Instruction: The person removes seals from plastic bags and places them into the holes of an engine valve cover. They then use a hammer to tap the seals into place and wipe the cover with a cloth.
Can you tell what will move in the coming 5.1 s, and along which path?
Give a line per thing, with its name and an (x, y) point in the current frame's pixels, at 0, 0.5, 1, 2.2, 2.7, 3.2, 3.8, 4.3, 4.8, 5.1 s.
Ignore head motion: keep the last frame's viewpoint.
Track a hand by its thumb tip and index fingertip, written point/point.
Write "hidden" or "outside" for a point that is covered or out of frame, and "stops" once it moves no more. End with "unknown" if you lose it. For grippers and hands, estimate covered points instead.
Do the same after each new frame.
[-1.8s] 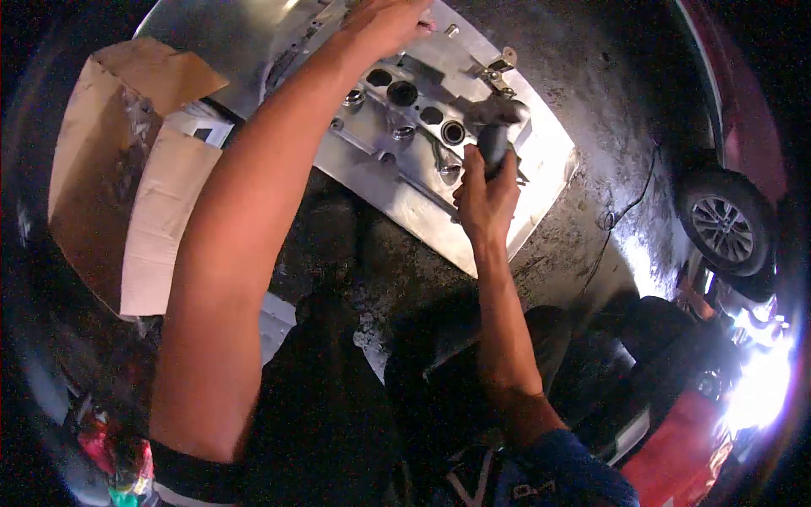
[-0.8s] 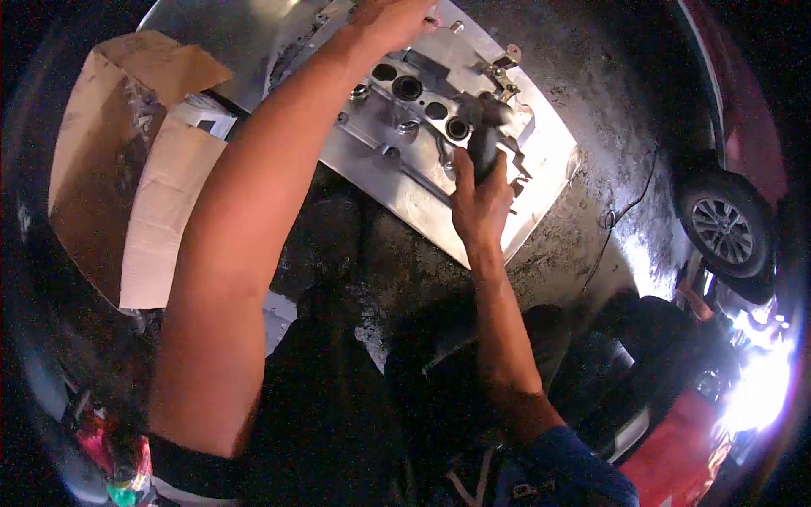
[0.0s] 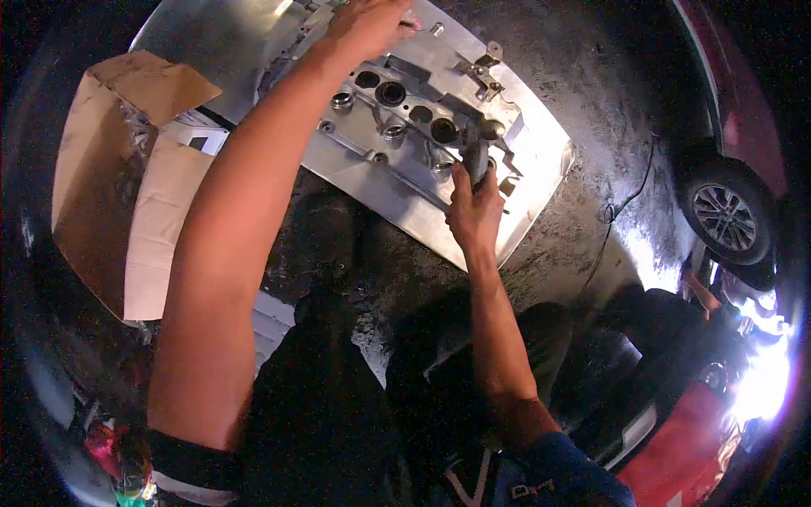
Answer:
ball-peen hammer with black handle: (475, 153) (472, 153) (486, 143) (489, 174) (473, 140) (461, 160) (458, 134) (462, 158) (553, 81) (499, 115)
red cloth rag: (413, 24) (414, 26) (414, 28) (406, 30) (410, 30) (412, 27) (411, 28) (325, 25) (456, 194) (384, 190)
left hand: (402, 30)/outside (406, 29)/outside (408, 29)/outside (407, 30)/outside (407, 31)/(406, 0) (405, 30)/outside (408, 27)/outside (351, 37)/(346, 19) (480, 214)/(494, 174) (384, 118)/(386, 91)
right hand: (458, 168)/(466, 173) (454, 164)/(469, 172) (457, 152)/(472, 164) (463, 170)/(477, 171) (449, 150)/(462, 159) (444, 176)/(455, 181) (439, 147)/(454, 157) (442, 166)/(447, 173) (534, 84)/(532, 101) (479, 126)/(484, 127)

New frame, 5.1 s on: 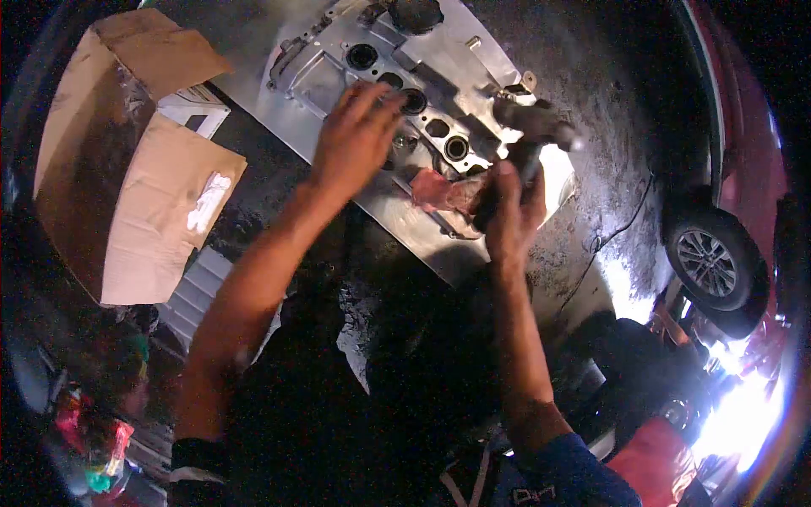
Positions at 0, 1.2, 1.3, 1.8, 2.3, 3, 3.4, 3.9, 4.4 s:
ball-peen hammer with black handle: (525, 152) (427, 117) (422, 113) (443, 125) (439, 124) (424, 104) (432, 96) (452, 124) (431, 140)
left hand: (402, 128)/(410, 101) (343, 128)/(340, 94) (346, 134)/(339, 97) (353, 139)/(337, 95) (353, 137)/(339, 91) (358, 144)/(337, 94) stops
right hand: (503, 161)/(505, 160) (403, 131)/(425, 131) (403, 133)/(427, 128) (411, 142)/(435, 138) (417, 142)/(438, 142) (404, 124)/(423, 120) (411, 120)/(429, 123) (425, 131)/(442, 138) (403, 151)/(426, 148)

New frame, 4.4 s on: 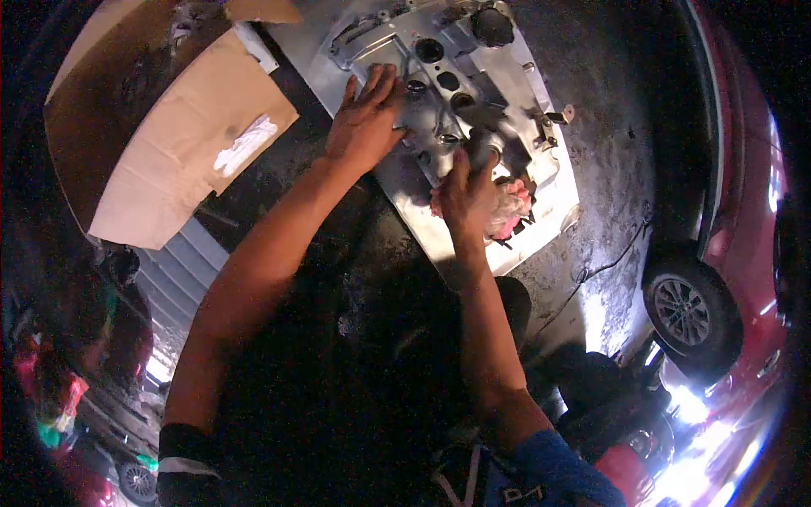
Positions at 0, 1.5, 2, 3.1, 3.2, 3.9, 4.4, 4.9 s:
ball-peen hammer with black handle: (480, 142) (473, 118) (482, 140) (478, 143) (486, 138) (493, 138) (495, 135) (482, 138)
right hand: (454, 145)/(471, 148) (455, 129)/(471, 132) (464, 146)/(477, 156) (455, 154)/(468, 156) (468, 147)/(476, 156) (474, 145)/(482, 157) (483, 143)/(491, 157) (466, 146)/(473, 158)

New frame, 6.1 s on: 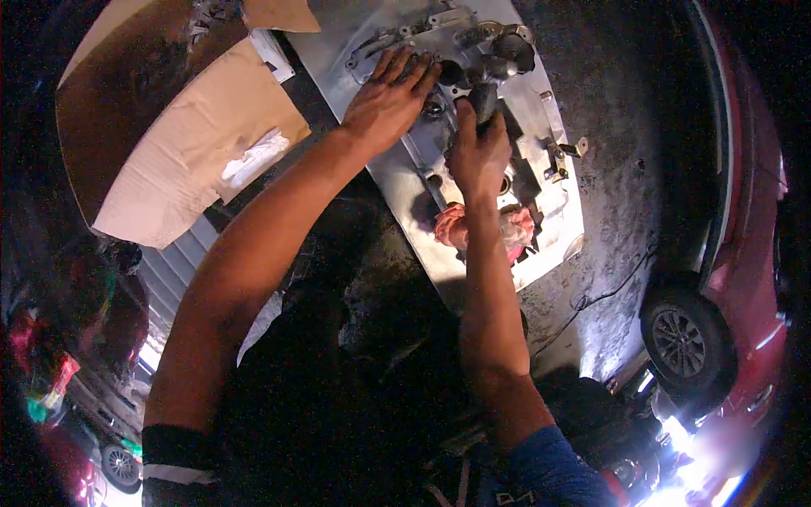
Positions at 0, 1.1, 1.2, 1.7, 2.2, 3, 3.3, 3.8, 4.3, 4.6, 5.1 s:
ball-peen hammer with black handle: (482, 98) (490, 98) (490, 115) (461, 84) (472, 80) (483, 90) (479, 96) (487, 89) (505, 97) (484, 91) (501, 109)
left hand: (415, 95)/(436, 64) (399, 97)/(381, 45) (401, 90)/(384, 38) (396, 95)/(383, 44) (395, 97)/(381, 46) (394, 93)/(384, 40) (396, 97)/(384, 41) (394, 94)/(383, 40) (395, 98)/(384, 38) (395, 90)/(395, 43) (418, 102)/(437, 66)
right hand: (462, 102)/(474, 117) (458, 106)/(464, 120) (461, 112)/(471, 123) (441, 97)/(459, 105) (447, 86)/(464, 98) (462, 98)/(477, 112) (456, 102)/(477, 113) (467, 99)/(485, 111) (478, 100)/(489, 115) (465, 98)/(481, 113) (473, 103)/(490, 114)

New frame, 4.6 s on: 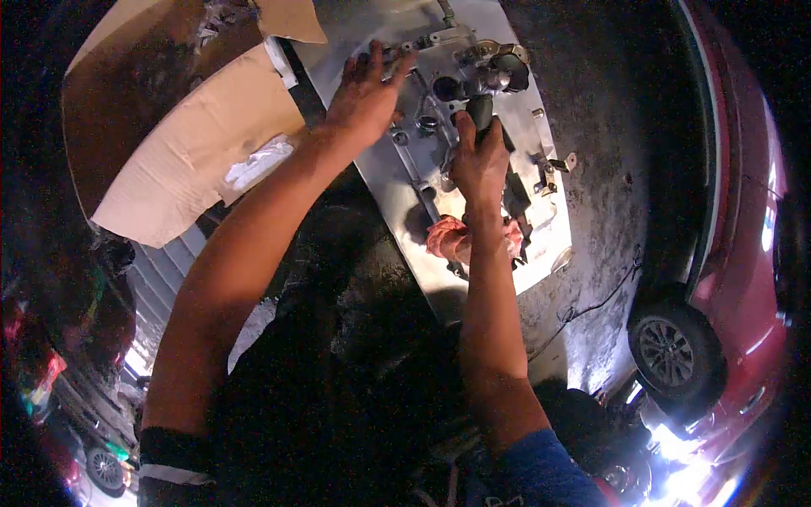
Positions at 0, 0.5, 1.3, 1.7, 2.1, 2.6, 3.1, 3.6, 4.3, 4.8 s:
ball-peen hammer with black handle: (479, 108) (495, 125) (497, 123) (479, 115) (480, 96) (496, 101) (470, 91) (464, 102) (479, 112) (492, 109)
left hand: (394, 104)/(397, 58) (415, 117)/(436, 83) (413, 120)/(431, 84) (408, 133)/(427, 100) (420, 128)/(430, 94) (419, 133)/(428, 100) (411, 123)/(419, 70) (397, 106)/(389, 58) (397, 108)/(388, 54) (423, 120)/(433, 77)
right hand: (461, 114)/(475, 129) (469, 119)/(484, 130) (472, 123)/(483, 133) (462, 119)/(472, 132) (463, 105)/(476, 119) (467, 103)/(477, 122) (453, 100)/(470, 107) (442, 108)/(459, 115) (461, 122)/(475, 131) (473, 120)/(483, 131)

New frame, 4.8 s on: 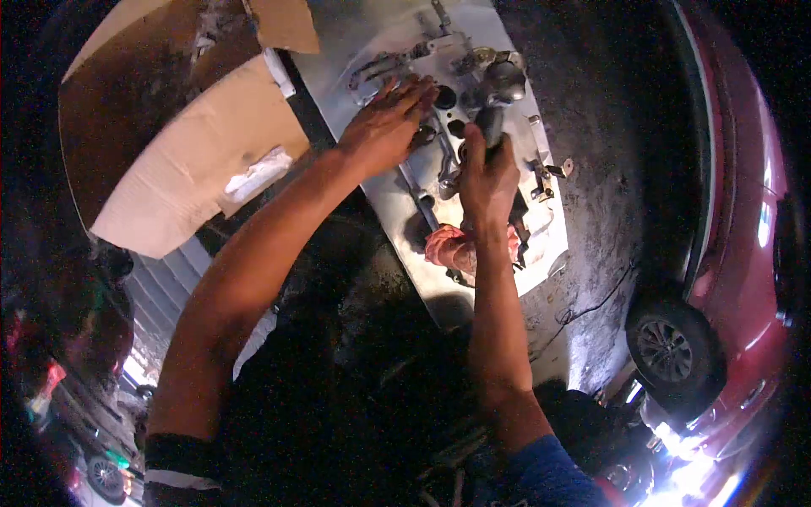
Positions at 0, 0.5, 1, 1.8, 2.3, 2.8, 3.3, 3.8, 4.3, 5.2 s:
ball-peen hammer with black handle: (489, 118) (491, 125) (476, 124) (468, 98) (479, 134) (471, 132) (495, 101) (464, 129) (469, 133) (471, 113)
left hand: (421, 129)/(430, 86) (414, 133)/(431, 95) (415, 127)/(433, 92) (399, 132)/(393, 67) (404, 130)/(392, 67) stops
right hand: (471, 129)/(481, 139) (467, 130)/(481, 140) (460, 132)/(478, 142) (448, 107)/(465, 115) (456, 137)/(466, 147) (451, 140)/(464, 147) (463, 106)/(478, 113) (445, 138)/(459, 147) (455, 138)/(464, 153) (453, 119)/(462, 129)

